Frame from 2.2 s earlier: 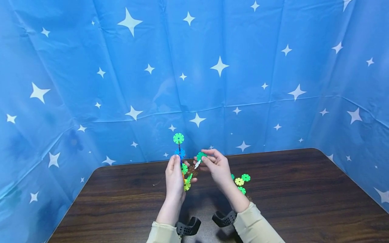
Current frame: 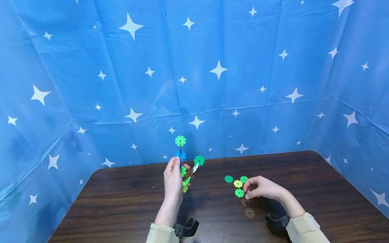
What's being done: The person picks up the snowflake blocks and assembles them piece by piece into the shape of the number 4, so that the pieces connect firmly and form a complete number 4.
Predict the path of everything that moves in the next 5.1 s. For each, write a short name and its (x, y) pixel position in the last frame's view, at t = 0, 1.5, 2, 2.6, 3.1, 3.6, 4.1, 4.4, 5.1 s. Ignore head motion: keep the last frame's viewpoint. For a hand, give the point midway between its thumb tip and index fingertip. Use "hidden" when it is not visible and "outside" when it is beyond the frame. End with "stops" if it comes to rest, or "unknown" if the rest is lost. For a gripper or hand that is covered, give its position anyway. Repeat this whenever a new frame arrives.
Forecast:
brown snowflake block: (249, 213) (248, 211) (238, 193) (215, 154) (210, 155) (210, 159) (207, 156) (204, 156) (206, 158)
right hand: (237, 189) (240, 203) (228, 186) (210, 148) (206, 151) (204, 153) (201, 148) (199, 150) (201, 152)

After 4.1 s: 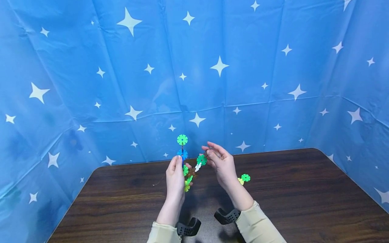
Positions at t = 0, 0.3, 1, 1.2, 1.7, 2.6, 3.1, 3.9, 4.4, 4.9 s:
multicolored snowflake block assembly: (185, 171) (183, 170) (185, 171) (185, 171) (191, 175) stops
dark green snowflake block: (202, 160) (200, 161) (202, 162) (203, 162) (211, 171) (214, 173) stops
brown snowflake block: (207, 155) (205, 154) (207, 157) (208, 157) (217, 166) (221, 170) stops
brown snowflake block: (243, 203) (243, 203) (243, 203) (243, 203) (243, 203) (243, 203) (243, 203) (242, 204) (240, 189) (229, 163)
left hand: (180, 156) (179, 156) (180, 156) (181, 156) (188, 159) (192, 161) stops
right hand: (201, 146) (200, 148) (201, 150) (202, 150) (209, 161) (227, 181) (236, 195) (236, 197) (233, 184) (223, 158)

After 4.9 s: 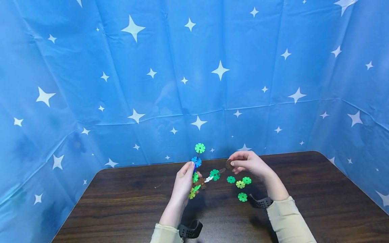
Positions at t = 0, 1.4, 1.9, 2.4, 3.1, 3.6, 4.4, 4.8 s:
multicolored snowflake block assembly: (195, 178) (194, 177) (193, 177) (191, 177) (191, 163) (188, 159) (185, 164) (181, 163)
dark green snowflake block: (215, 175) (213, 174) (211, 174) (209, 174) (211, 164) (210, 163) (205, 169) (202, 167)
brown snowflake block: (222, 171) (220, 170) (217, 171) (216, 170) (218, 162) (217, 161) (212, 165) (209, 164)
brown snowflake block: (230, 165) (225, 165) (222, 167) (221, 166) (224, 161) (223, 160) (218, 163) (216, 161)
left hand: (193, 162) (191, 162) (190, 163) (188, 160) (187, 157) (195, 157) (200, 159) (197, 160)
right hand: (224, 160) (220, 160) (217, 163) (215, 162) (218, 157) (217, 156) (212, 158) (215, 158)

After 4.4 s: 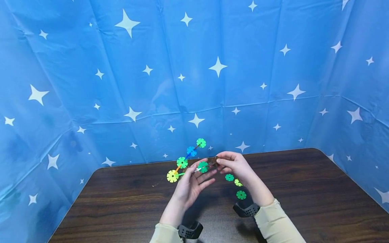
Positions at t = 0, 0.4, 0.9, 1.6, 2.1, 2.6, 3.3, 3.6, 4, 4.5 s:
light green snowflake block: (241, 195) (241, 195) (241, 195) (241, 195) (239, 195) (215, 184) (203, 178) (204, 177) stops
right hand: (210, 157) (213, 156) (230, 183) (232, 190) (230, 188) (209, 178) (200, 173) stops

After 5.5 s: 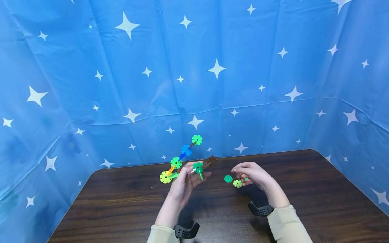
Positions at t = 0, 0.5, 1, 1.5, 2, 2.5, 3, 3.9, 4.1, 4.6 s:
light green snowflake block: (244, 179) (244, 179) (244, 179) (245, 180) (229, 178) (208, 188) (207, 187) stops
right hand: (225, 168) (238, 172) (237, 174) (238, 175) (223, 174) (204, 184) (203, 182) (201, 179) stops

